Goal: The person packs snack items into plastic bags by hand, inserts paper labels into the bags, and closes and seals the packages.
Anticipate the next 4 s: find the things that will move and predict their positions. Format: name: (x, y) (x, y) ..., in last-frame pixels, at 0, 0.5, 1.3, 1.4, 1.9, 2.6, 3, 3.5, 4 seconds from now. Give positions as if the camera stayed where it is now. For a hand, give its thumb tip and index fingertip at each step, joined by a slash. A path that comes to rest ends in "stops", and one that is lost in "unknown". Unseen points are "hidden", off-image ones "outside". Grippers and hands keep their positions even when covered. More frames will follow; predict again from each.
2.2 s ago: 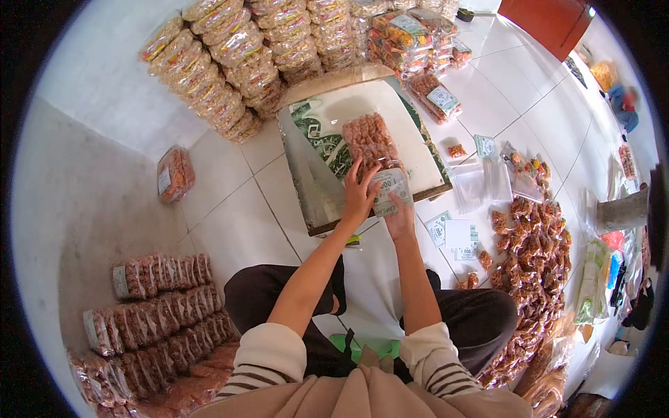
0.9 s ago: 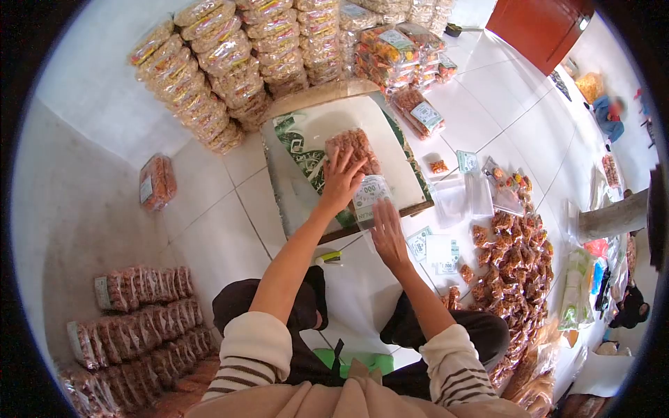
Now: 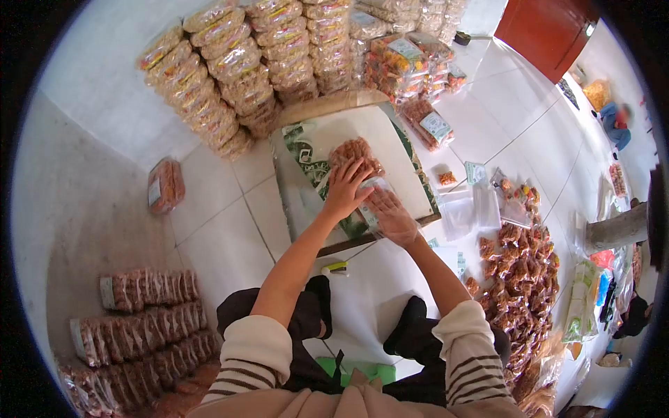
clear plastic bag of brown snacks: (363, 181) (362, 179) (365, 180) (366, 180) (364, 177) (366, 178) (366, 178) (366, 179) (374, 192)
green and white paper label: (376, 202) (375, 195) (378, 197) (377, 198) (373, 190) (376, 189) (374, 183) (374, 187) (378, 195)
left hand: (372, 189)/(371, 168) (372, 185)/(370, 162) (363, 184)/(360, 164) (357, 178)/(358, 163) (368, 194)/(362, 168) (364, 188)/(365, 168) (375, 200)/(384, 184) (376, 206)/(383, 190) (380, 252)/(375, 225)
right hand: (382, 218)/(370, 194) (378, 212)/(365, 192) (383, 224)/(371, 199) (381, 225)/(373, 198) (370, 216)/(366, 193) (371, 223)/(373, 201) (370, 224)/(374, 200) (384, 239)/(384, 223) (412, 221)/(415, 224)

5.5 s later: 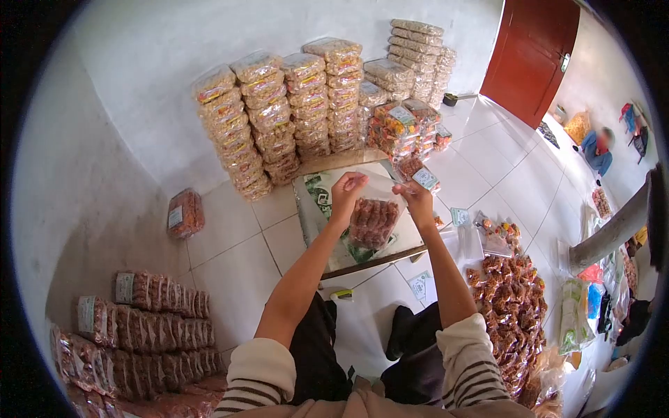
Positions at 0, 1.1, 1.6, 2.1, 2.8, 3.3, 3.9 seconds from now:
left hand: (365, 179)/(365, 177) (363, 231)/(361, 209) (365, 223)/(360, 199) (363, 214)/(355, 189) (366, 213)/(361, 194) (366, 210)/(361, 202) (376, 207)/(371, 198)
right hand: (398, 187)/(396, 190) (381, 182)/(389, 176) (428, 172)/(433, 166) (387, 218)/(403, 200) (388, 210)/(401, 197) (388, 212)/(399, 200) (387, 209)/(395, 202)

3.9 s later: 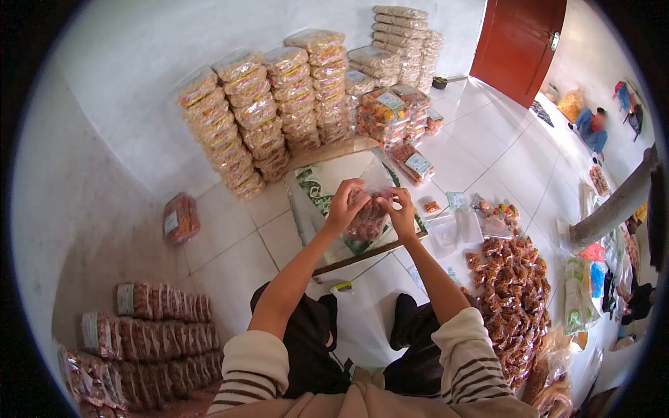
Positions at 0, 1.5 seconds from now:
right hand: (379, 199)/(387, 190) (373, 187)/(374, 179)

